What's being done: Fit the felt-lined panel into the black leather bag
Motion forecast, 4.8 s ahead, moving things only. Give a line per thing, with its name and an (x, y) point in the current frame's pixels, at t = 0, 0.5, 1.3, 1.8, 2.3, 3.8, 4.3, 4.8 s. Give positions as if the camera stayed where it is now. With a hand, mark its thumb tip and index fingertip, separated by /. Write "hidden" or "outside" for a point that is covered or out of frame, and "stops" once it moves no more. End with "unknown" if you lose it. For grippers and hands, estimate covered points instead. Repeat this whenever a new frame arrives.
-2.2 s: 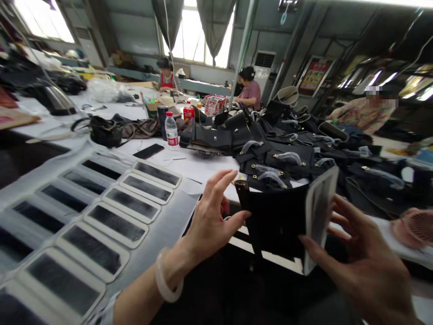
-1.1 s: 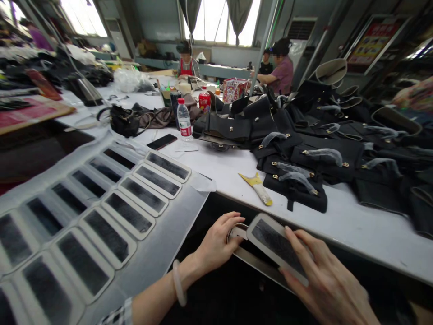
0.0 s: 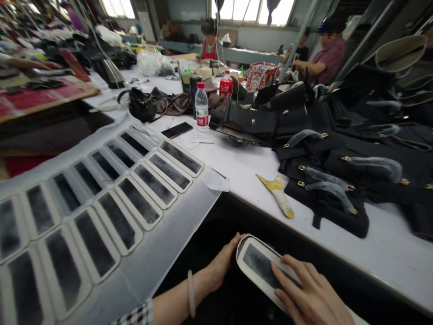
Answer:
felt-lined panel with cream border: (288, 283) (290, 285) (283, 275) (282, 276) (282, 278) (296, 288) (303, 293) (305, 298)
black leather bag: (249, 293) (248, 295) (240, 279) (240, 282) (239, 284) (244, 289) (246, 291) (247, 293)
right hand: (281, 288)/(273, 266) (271, 282)/(270, 264) (270, 276)/(260, 257) unknown

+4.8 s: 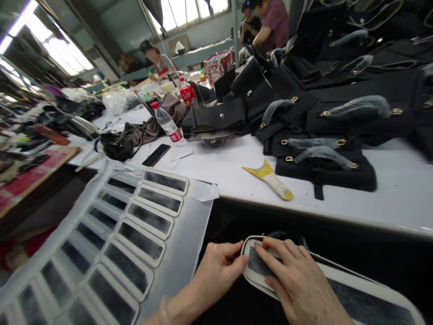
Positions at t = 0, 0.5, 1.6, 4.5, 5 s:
black leather bag: (260, 305) (264, 311) (265, 303) (324, 253) (325, 253)
left hand: (249, 257)/(255, 256) (246, 257)/(250, 269) (255, 252)/(240, 247) outside outside

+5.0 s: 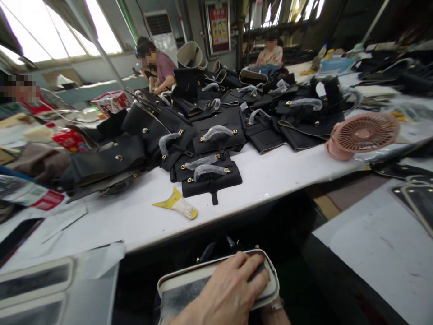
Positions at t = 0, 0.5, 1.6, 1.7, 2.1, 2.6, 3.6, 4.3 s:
felt-lined panel with cream border: (218, 289) (214, 289) (215, 297) (217, 297) (219, 296) (218, 299) (262, 261) (248, 278)
black leather bag: (218, 253) outside outside outside outside outside hidden (222, 264)
left hand: (260, 312)/(271, 277) (265, 291)/(268, 284) (256, 276)/(265, 278) (256, 260)/(266, 258) (257, 254)/(267, 262) (259, 255)/(270, 262) (251, 254)/(267, 266) (255, 258)/(269, 266)

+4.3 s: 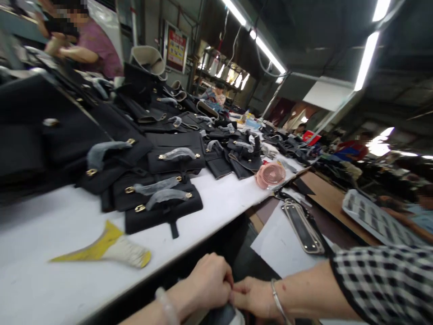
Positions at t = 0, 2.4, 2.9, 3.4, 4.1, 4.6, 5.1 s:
felt-lined panel with cream border: (220, 318) outside outside outside outside outside outside
black leather bag: (189, 316) (179, 315) outside outside outside outside outside
left hand: (227, 290)/(236, 293) outside/(216, 301) outside/(214, 323) outside outside outside unknown

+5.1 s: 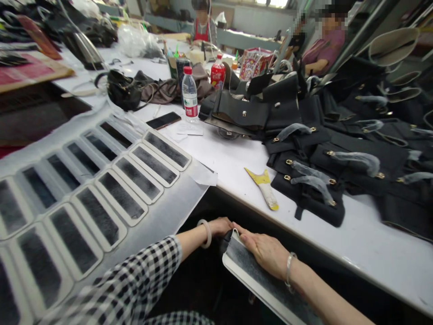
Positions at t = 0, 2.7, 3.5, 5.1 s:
felt-lined panel with cream border: (265, 282) (269, 279) (274, 284) (275, 284)
black leather bag: (240, 293) (258, 307) (256, 319) (262, 309)

